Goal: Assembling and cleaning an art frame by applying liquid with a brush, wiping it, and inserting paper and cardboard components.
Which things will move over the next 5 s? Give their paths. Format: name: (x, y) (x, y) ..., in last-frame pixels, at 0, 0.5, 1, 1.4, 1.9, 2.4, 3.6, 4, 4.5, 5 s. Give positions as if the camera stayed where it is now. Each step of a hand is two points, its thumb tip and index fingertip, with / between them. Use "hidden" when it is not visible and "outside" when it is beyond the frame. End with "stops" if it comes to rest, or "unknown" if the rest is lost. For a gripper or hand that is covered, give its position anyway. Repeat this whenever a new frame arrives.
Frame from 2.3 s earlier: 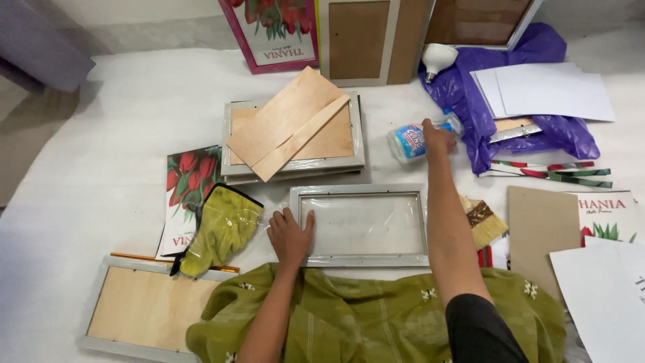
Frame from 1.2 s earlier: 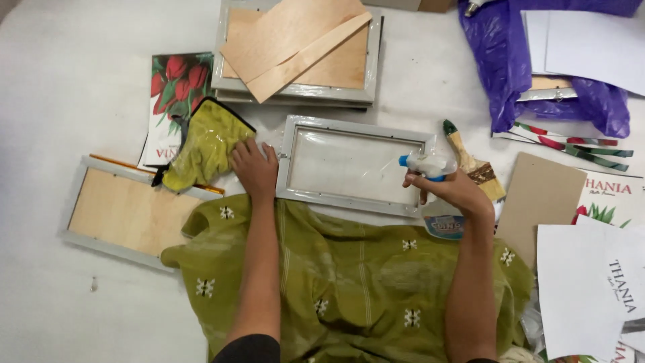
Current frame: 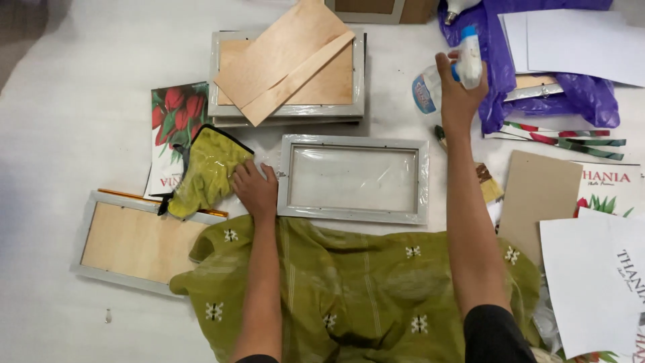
yellow-green and dark grey cloth: (210, 171) (210, 171) (210, 168) (202, 178) (208, 167) (56, 259) (400, 269) (392, 228) (413, 164) (385, 174)
left hand: (261, 166)/(252, 167) (260, 167)/(254, 167) (217, 175)/(206, 173) (213, 189)/(212, 186) (193, 188)/(176, 177) (84, 254)/(73, 238) (310, 264)/(333, 253) (323, 206)/(341, 194) (347, 178)/(370, 171) (340, 234)/(335, 219)
right hand: (439, 60)/(449, 60) (415, 107)/(451, 98) (373, 220)/(371, 222) (318, 237)/(317, 237) (259, 205)/(276, 182) (195, 199)/(200, 183) (487, 246)/(473, 231) (484, 201)/(477, 185) (479, 200)/(470, 182) (413, 189)/(420, 168)

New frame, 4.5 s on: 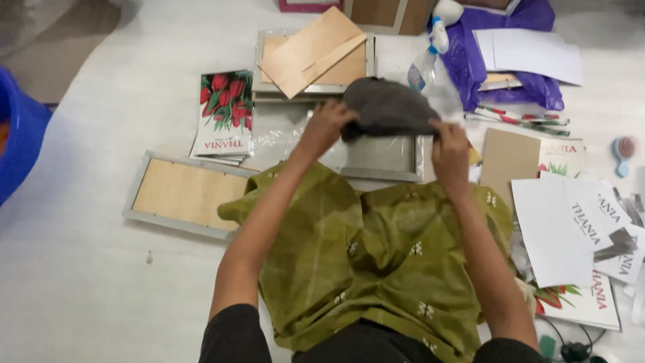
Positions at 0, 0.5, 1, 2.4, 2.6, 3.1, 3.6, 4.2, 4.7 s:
yellow-green and dark grey cloth: (388, 109) (368, 138) (339, 144) (371, 140) (359, 141) (335, 140) (348, 138) (347, 135) (357, 137)
left hand: (338, 123)/(356, 116) (329, 201)/(325, 193) (326, 121)/(320, 125) (314, 115)/(309, 121) (312, 109)/(308, 115) (313, 109)/(305, 118) (309, 108)/(302, 118) (304, 103)/(296, 112) (313, 112)/(302, 116)
right hand: (438, 139)/(429, 123) (390, 149)/(395, 133) (339, 151)/(336, 134) (368, 135)/(364, 125) (356, 133)/(345, 127) (319, 139)/(314, 126) (334, 141)/(332, 133) (331, 133)/(330, 124) (343, 145)/(341, 131)

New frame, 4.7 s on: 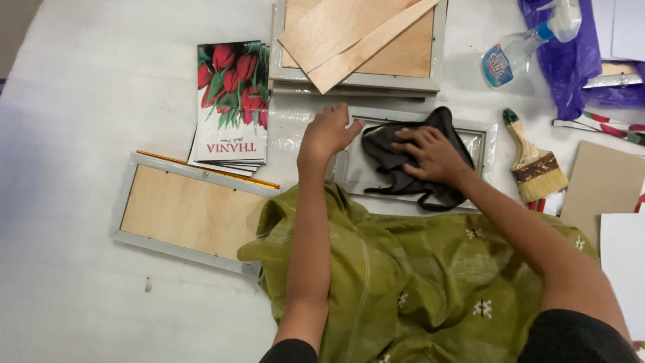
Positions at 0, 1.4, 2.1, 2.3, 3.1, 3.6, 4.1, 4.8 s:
yellow-green and dark grey cloth: (418, 159) (453, 164) (422, 166) (450, 164) (389, 162) (448, 167) (433, 168) (447, 155)
left hand: (364, 127)/(346, 128) (383, 143)/(365, 137) (376, 130)/(360, 132) (375, 132)/(363, 132) (379, 133)/(365, 129) (365, 127)/(359, 131) (382, 139)/(369, 136) (415, 179)/(431, 152)
right hand: (397, 168)/(396, 147) (438, 144)/(453, 134) (403, 170)/(394, 148) (438, 163)/(428, 146) (350, 175)/(356, 134) (442, 161)/(439, 147) (427, 165)/(432, 145) (467, 187)/(474, 163)

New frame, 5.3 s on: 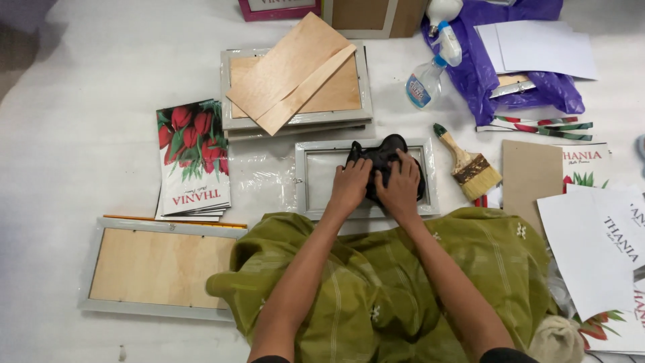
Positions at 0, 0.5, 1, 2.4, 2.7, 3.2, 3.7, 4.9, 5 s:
yellow-green and dark grey cloth: (386, 169) (364, 188) (388, 180) (384, 181) (386, 179) (386, 179) (400, 181) (387, 177) (374, 181)
left hand: (356, 188)/(368, 169) (345, 149)/(326, 134) (340, 146)/(325, 138) (337, 153)/(324, 149) (339, 153)/(328, 150) (342, 158)/(331, 153) (345, 157)/(333, 153) (319, 136)/(315, 142) (318, 136)/(314, 141)
right hand: (376, 171)/(389, 161) (345, 197)/(348, 175) (377, 186)/(378, 171) (369, 165)/(380, 156) (376, 162)/(385, 161) (370, 165)/(386, 153) (382, 174)/(391, 158) (372, 169)/(380, 162) (358, 179)/(364, 167)

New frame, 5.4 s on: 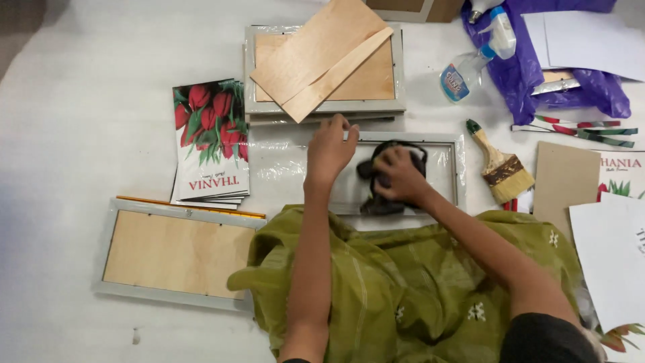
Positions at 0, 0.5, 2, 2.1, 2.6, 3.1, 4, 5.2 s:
yellow-green and dark grey cloth: (390, 178) (365, 179) (357, 178) (363, 177) (383, 186) (422, 179) (378, 177) (397, 173)
left hand: (355, 132)/(345, 135) (337, 119)/(331, 129) (348, 113)/(339, 115) (347, 116)/(338, 117) (353, 118)/(345, 121) (360, 119)/(354, 123) (362, 122)/(356, 127) (356, 126)/(350, 130)
right hand: (379, 182)/(380, 166) (353, 186)/(352, 163) (329, 197)/(332, 162) (340, 193)/(345, 165) (366, 189)/(370, 173) (404, 171)/(417, 162) (357, 187)/(360, 164) (378, 167)/(389, 154)

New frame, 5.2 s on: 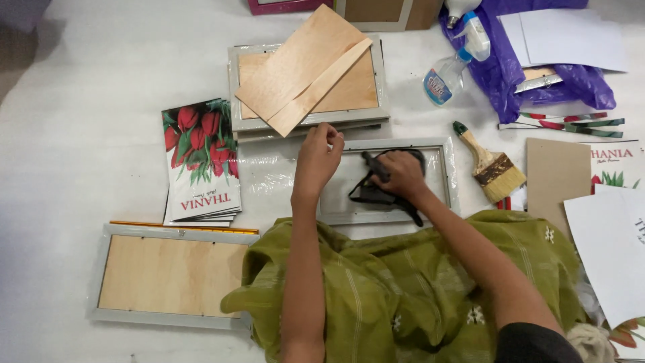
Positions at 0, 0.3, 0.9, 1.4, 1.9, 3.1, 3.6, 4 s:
yellow-green and dark grey cloth: (389, 180) (397, 179) (372, 187) (386, 180) (375, 181) (372, 186) (373, 182) (390, 177)
left hand: (342, 138)/(337, 142) (346, 141)/(341, 144) (343, 142)/(337, 145) (342, 136)/(336, 140) (345, 145)/(339, 146) (351, 166)/(340, 167) (355, 164)/(330, 147) (373, 178)/(352, 156)
right hand: (369, 176)/(380, 162) (379, 169)/(391, 160) (354, 184)/(364, 169) (374, 164)/(389, 159) (358, 176)/(370, 163) (355, 170)/(370, 160) (362, 166)/(373, 156) (381, 160)/(398, 155)

